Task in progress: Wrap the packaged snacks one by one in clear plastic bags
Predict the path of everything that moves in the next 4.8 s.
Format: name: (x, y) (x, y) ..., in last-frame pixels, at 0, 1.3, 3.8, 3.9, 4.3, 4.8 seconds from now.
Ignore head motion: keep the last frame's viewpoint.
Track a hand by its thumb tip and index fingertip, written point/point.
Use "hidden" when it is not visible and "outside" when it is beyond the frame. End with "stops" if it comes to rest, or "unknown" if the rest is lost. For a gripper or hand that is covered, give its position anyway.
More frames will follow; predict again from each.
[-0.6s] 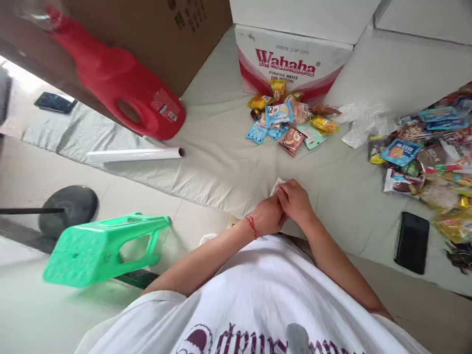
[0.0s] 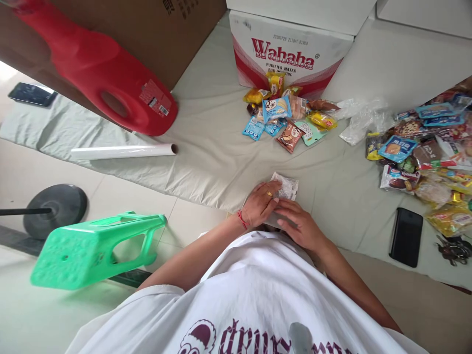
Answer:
dark snack packet with white edges in clear wrap: (285, 188) (287, 193) (418, 182) stops
clear plastic sheet: (359, 126) (359, 126) (352, 124) (349, 121) (310, 187) (282, 204)
left hand: (277, 200)/(285, 187) (288, 195)/(287, 198) (225, 183)/(230, 180) (226, 183)/(231, 180) (243, 188)/(247, 186) (288, 205)/(282, 206)
right hand: (280, 221)/(272, 210) (294, 196)/(291, 195) (366, 127)/(371, 124) (363, 130)/(371, 128) (319, 193)/(324, 191) (292, 199)/(293, 200)

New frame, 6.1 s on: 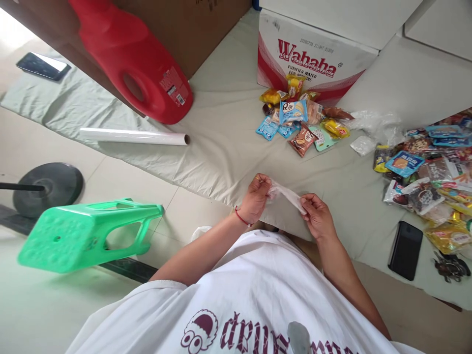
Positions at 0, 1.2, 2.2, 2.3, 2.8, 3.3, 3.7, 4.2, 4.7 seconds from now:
clear plastic sheet: (286, 195) (288, 210) (301, 199) (298, 199) (301, 193) (304, 204) (316, 194) (312, 204) (309, 206)
left hand: (276, 180)/(269, 184) (289, 193)/(281, 198) (300, 200)/(289, 200) (298, 199)/(288, 199) (269, 180)/(261, 182) (284, 194)/(278, 193) (308, 229)/(310, 228) (298, 205)/(292, 197) (303, 202)/(294, 194)
right hand: (301, 198)/(302, 201) (303, 204)/(302, 206) (295, 211)/(300, 198) (296, 209)/(297, 199) (338, 201)/(334, 203) (336, 205)/(322, 206) (314, 201)/(308, 202) (320, 206)/(313, 207) (322, 208)/(314, 211)

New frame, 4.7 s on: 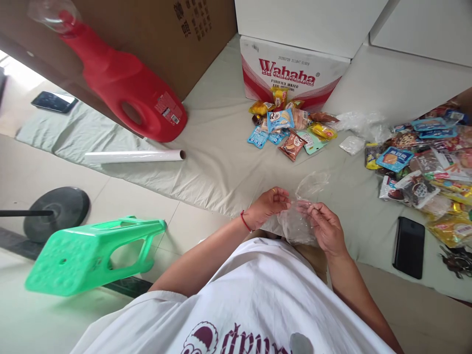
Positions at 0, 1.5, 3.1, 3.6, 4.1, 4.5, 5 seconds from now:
clear plastic sheet: (302, 208) (287, 211) (299, 200) (290, 198) stops
brown snack packet: (292, 145) (292, 145) (292, 145) (292, 145) (289, 145) (293, 163) (278, 197)
left hand: (293, 205)/(287, 198) (249, 209)/(245, 205) (272, 186)/(272, 171) (266, 184)/(269, 170) stops
right hand: (313, 209)/(308, 213) (309, 189)/(308, 196) unknown

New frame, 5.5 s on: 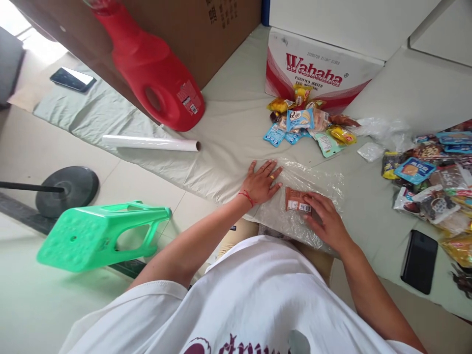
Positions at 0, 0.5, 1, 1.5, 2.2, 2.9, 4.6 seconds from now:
clear plastic sheet: (304, 201) (301, 200) (302, 201) (299, 190) (302, 191) (298, 198) (292, 193)
brown snack packet: (298, 202) (298, 201) (298, 201) (298, 201) (299, 198) (295, 197) (291, 193)
left hand: (280, 184)/(282, 168) (266, 220)/(280, 214) (263, 214)/(263, 219) (262, 182)/(259, 181) (287, 203)/(299, 199) (247, 167)/(253, 169) (294, 219)/(299, 216)
right hand: (305, 216)/(302, 199) (319, 249)/(319, 233) (333, 231)/(327, 229) (330, 195)/(329, 195) (304, 173)/(305, 173) (300, 213)/(285, 205) (291, 189)/(285, 189)

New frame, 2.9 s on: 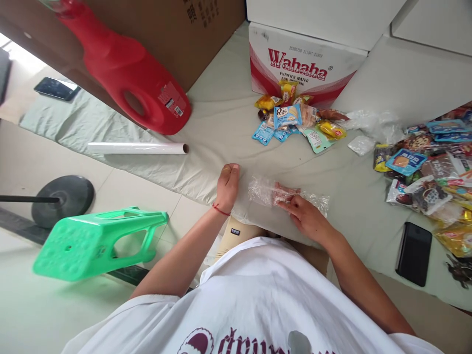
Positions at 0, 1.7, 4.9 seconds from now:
clear plastic sheet: (288, 197) (281, 192) (466, 221)
brown snack packet: (286, 196) (281, 192) (467, 222)
left hand: (235, 168)/(242, 169) (285, 218)/(290, 215) (229, 180)/(232, 180)
right hand: (292, 212)/(276, 204) (281, 188)/(275, 188) (436, 232)/outside

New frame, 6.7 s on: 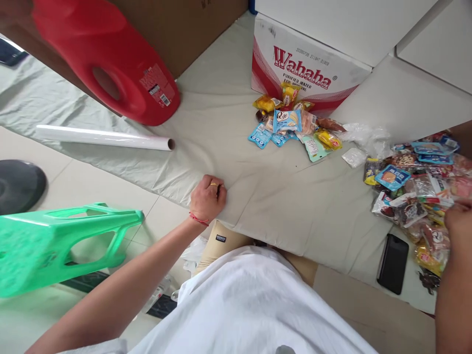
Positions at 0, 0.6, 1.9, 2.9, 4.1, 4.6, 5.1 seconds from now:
clear plastic sheet: (377, 146) (371, 148) (319, 182) (291, 195) (296, 198) (300, 192) (297, 185)
left hand: (220, 186)/(223, 187) (220, 187)/(222, 187) (296, 177)/(290, 178) (301, 185)/(296, 185) (297, 187)/(291, 185) (292, 169)/(285, 173) (284, 163)/(280, 167)

